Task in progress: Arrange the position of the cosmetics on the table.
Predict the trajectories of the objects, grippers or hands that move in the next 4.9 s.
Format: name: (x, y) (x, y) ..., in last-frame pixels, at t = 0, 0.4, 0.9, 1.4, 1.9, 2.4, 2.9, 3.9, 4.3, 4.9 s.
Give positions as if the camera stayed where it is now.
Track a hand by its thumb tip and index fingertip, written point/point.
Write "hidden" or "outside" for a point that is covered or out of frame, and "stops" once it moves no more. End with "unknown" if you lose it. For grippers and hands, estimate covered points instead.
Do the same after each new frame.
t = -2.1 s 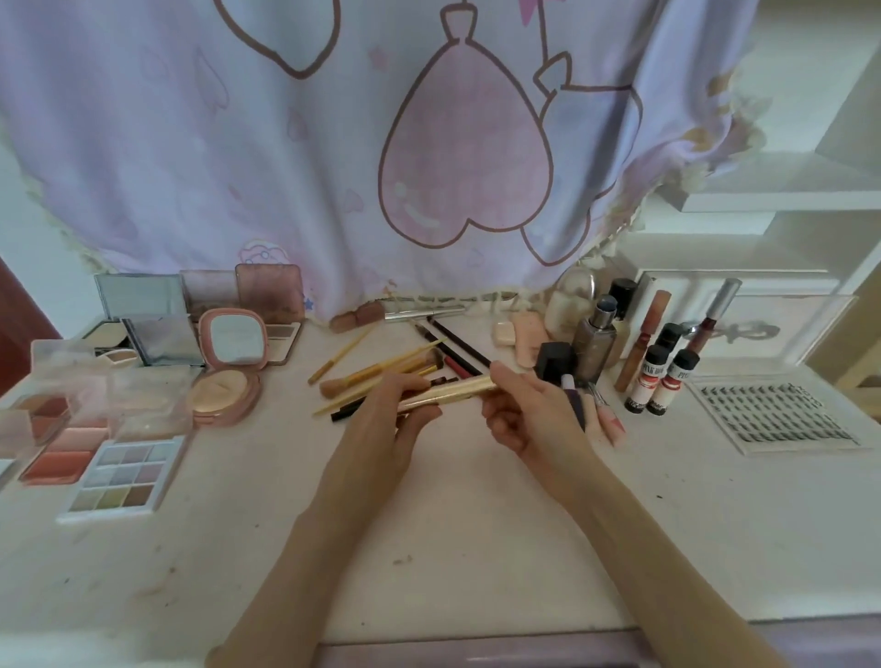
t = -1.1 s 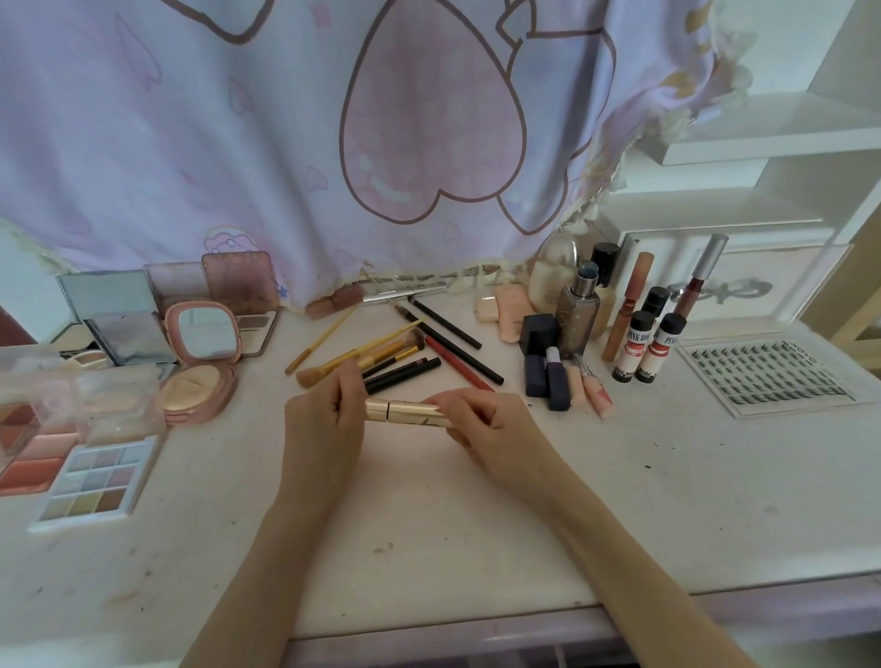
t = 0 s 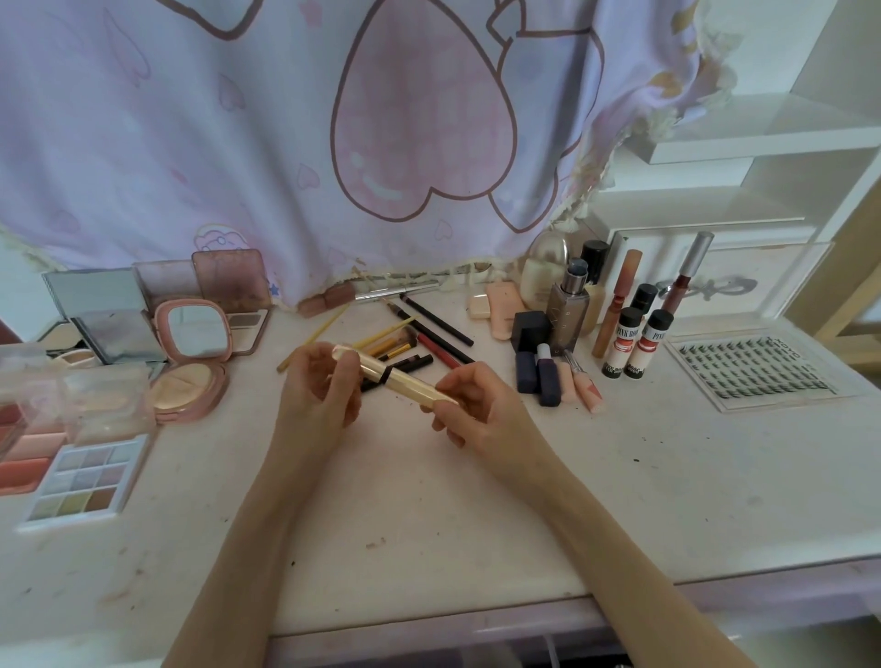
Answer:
gold mascara tube: (398, 381) (390, 388) (383, 395) (407, 388) (381, 409) (328, 391) (330, 377) stops
pink lip gloss bottle: (326, 300) (326, 300) (326, 300) (326, 300) (326, 300) (326, 300) (326, 300) (328, 300) (350, 290) (447, 428)
left hand: (352, 349)/(358, 354) (349, 350)/(345, 364) (338, 348)/(337, 353) (366, 373)/(370, 362) (314, 356)/(332, 390) (300, 411)/(288, 376) (299, 418)/(285, 361) (294, 414)/(277, 353) (301, 415)/(279, 358) (408, 395)/(427, 391)
right hand: (429, 401)/(436, 391) (426, 410)/(410, 381) (417, 419)/(408, 401) (446, 393)/(440, 377) (424, 406)/(413, 390) (363, 384)/(359, 369) (362, 372)/(367, 349) (334, 290)/(341, 277) (358, 299)/(358, 292) (454, 403)/(425, 461)

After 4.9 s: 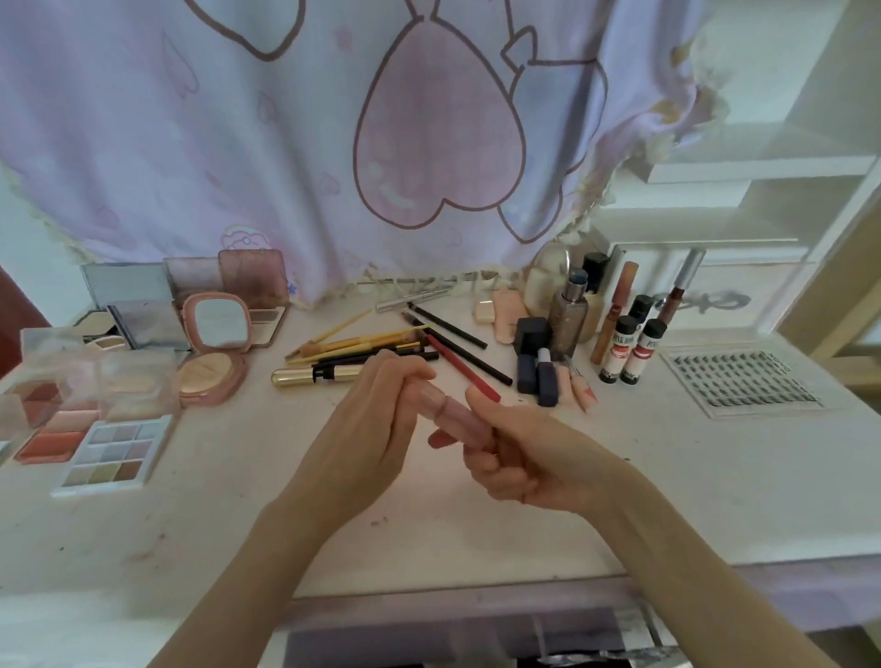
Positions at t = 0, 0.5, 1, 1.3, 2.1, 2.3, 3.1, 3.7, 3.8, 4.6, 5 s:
pink lip gloss bottle: (452, 416) (475, 410) (514, 409) (526, 408) (517, 431) (521, 423) (547, 425) (555, 424) (553, 423) (710, 361) (720, 347)
left hand: (418, 383)/(435, 381) (450, 355)/(450, 384) (507, 387)/(509, 392) (524, 421)/(540, 389) (502, 382)/(508, 407) (525, 388)/(517, 379) (549, 375)/(522, 386) (541, 380)/(520, 401) (538, 372)/(507, 409) (478, 399)/(477, 388) (476, 415)/(479, 408)
right hand: (458, 394)/(429, 447) (469, 419)/(479, 421) (518, 421)/(502, 423) (541, 402)/(514, 423) (510, 451)/(516, 427) (512, 440)/(521, 419) (537, 439)/(547, 422) (552, 438)/(562, 423) (551, 441)/(566, 424) (699, 380)/(716, 375) (690, 371)/(702, 359)

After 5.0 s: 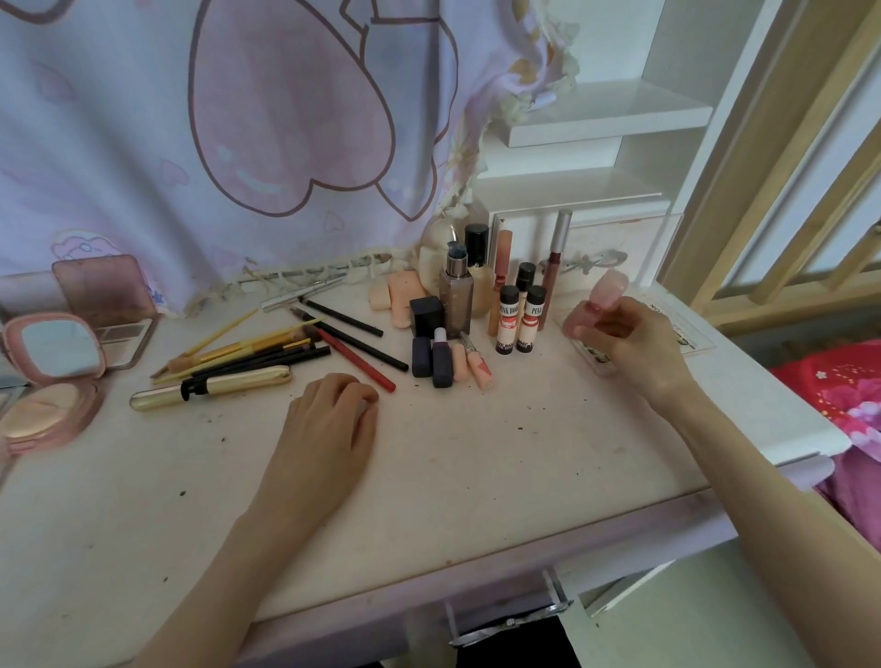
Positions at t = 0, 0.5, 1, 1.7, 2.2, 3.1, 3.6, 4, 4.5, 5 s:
pink lip gloss bottle: (595, 304) (555, 313) stops
slim silver mascara tube: (301, 292) (301, 292) (301, 292) (288, 294) (282, 287) (325, 451) (324, 458) (341, 445) (348, 426) (342, 428)
left hand: (367, 407)/(372, 400) (365, 409)/(372, 401) (365, 411)/(373, 401) (283, 437)/(305, 373) (300, 434)/(307, 403) (310, 448)/(317, 432) (302, 448)/(314, 441) (293, 446)/(283, 484) (305, 439)/(308, 460) (298, 438)/(309, 449)
right hand: (572, 331)/(581, 318) (543, 338)/(546, 325) (561, 339)/(567, 323) (317, 287)/(309, 287) (311, 276)/(307, 271) (345, 453)/(342, 462) (341, 465)/(340, 464) (363, 442)/(361, 442) (373, 408)/(373, 405) (376, 383)/(382, 419)

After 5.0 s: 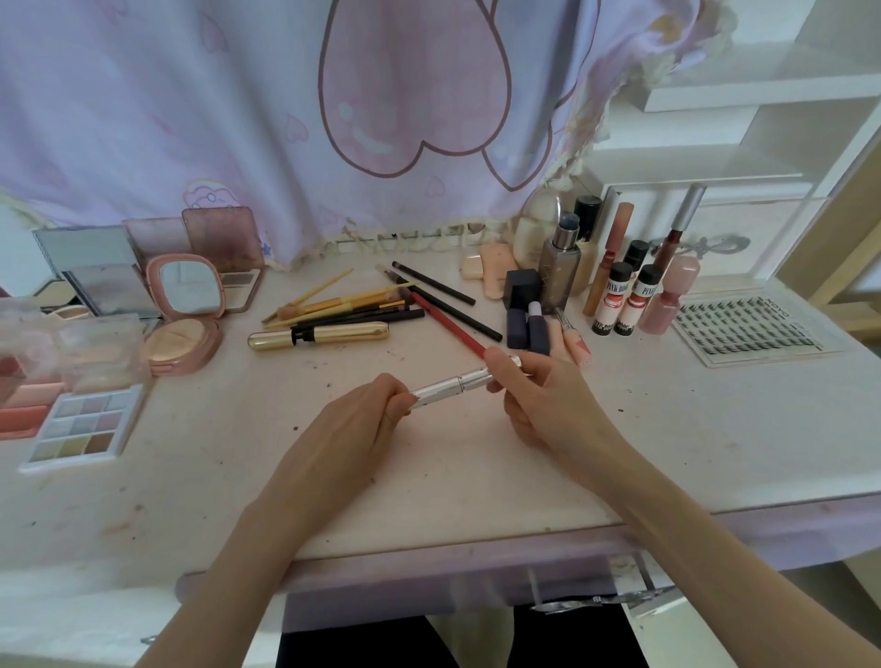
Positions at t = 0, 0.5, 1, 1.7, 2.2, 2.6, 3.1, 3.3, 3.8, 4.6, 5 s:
slim silver mascara tube: (457, 384) (461, 379) (469, 371) (458, 336) (699, 288) (696, 298) (689, 298) (681, 307) stops
dark eyebrow pencil: (352, 314) (352, 314) (352, 314) (352, 314) (352, 314) (352, 314) (352, 314) (352, 314) (352, 314) (328, 308) (337, 305)
bunch of yellow makeup brushes: (337, 304) (337, 304) (337, 304) (337, 304) (337, 304) (337, 304) (337, 304) (337, 304) (337, 304) (312, 298) (326, 295)
left hand: (412, 389)/(413, 403) (408, 394)/(411, 399) (411, 383)/(411, 392) (421, 392)/(419, 386) (423, 416)/(434, 365) (427, 415)/(436, 366) (417, 417)/(436, 356) (414, 420)/(434, 356) (365, 405)/(379, 368) (324, 397)/(332, 374) (323, 399)/(332, 374)
right hand: (485, 346)/(486, 382) (490, 360)/(488, 361) (494, 361)/(488, 354) (427, 369)/(421, 353) (668, 311)/(669, 311) (676, 324)/(669, 320) (671, 338)/(669, 329) (678, 339)/(689, 324) (454, 305)/(453, 289) (322, 304)/(314, 282) (345, 300)/(343, 293)

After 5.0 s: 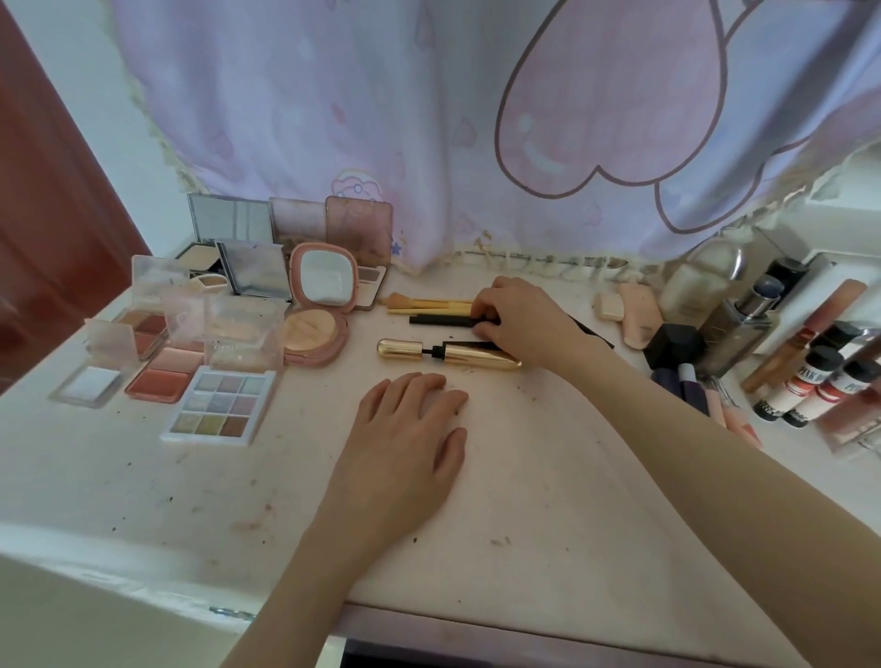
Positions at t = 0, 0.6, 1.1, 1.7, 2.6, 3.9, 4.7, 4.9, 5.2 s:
dark eyebrow pencil: (461, 321) (462, 318) (504, 423) (527, 449) (503, 408) (517, 381) stops
black pencil cap: hidden hidden hidden hidden (407, 406) (446, 377) (460, 382) stops
black eyeliner pen: (476, 346) (476, 346) (476, 346) (476, 346) (476, 346) (489, 346) (473, 386) (489, 366) (495, 342)
left hand: (455, 429)/(458, 399) (459, 428)/(463, 394) (442, 418)/(446, 372) (463, 429)/(457, 427) (370, 404)/(382, 390) (415, 380)/(415, 376) (431, 366)/(431, 323) (441, 370)/(442, 353) (441, 366)/(451, 316)
right hand: (475, 319)/(471, 310) (474, 307)/(473, 302) (502, 419)/(496, 412) (486, 431)/(472, 417) (473, 378)/(456, 358) (508, 325)/(499, 326) (491, 372)/(488, 372) (524, 340)/(506, 340) (506, 349)/(481, 345)

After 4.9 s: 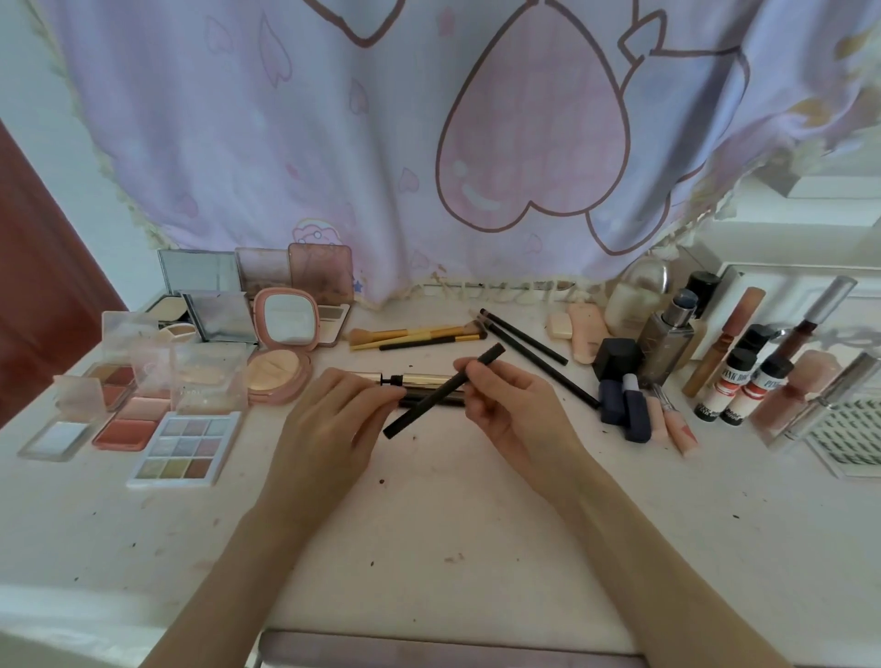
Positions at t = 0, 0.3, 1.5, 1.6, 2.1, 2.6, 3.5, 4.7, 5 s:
black eyeliner pen: (443, 391) (451, 369) (479, 377) (496, 375) (457, 386) (408, 401) (416, 409) (433, 407) (433, 407)
red cosmetic pencil: (538, 394) (538, 394) (538, 394) (538, 394) (538, 394) (538, 394) (538, 394) (459, 397) (422, 431)
left hand: (391, 398)/(395, 382) (392, 395)/(396, 347) (405, 409)/(383, 377) (425, 425)/(404, 415) (419, 422)/(410, 412) (356, 403)/(362, 388) (370, 420)/(376, 406) (399, 418)/(392, 372) (404, 419)/(404, 406)
right hand: (465, 364)/(448, 366) (450, 374)/(428, 372) (471, 373)/(455, 363) (487, 367)/(481, 350) (450, 385)/(444, 370) (462, 393)/(459, 393) (443, 405)/(436, 403) (482, 396)/(473, 389) (429, 426)/(424, 427)

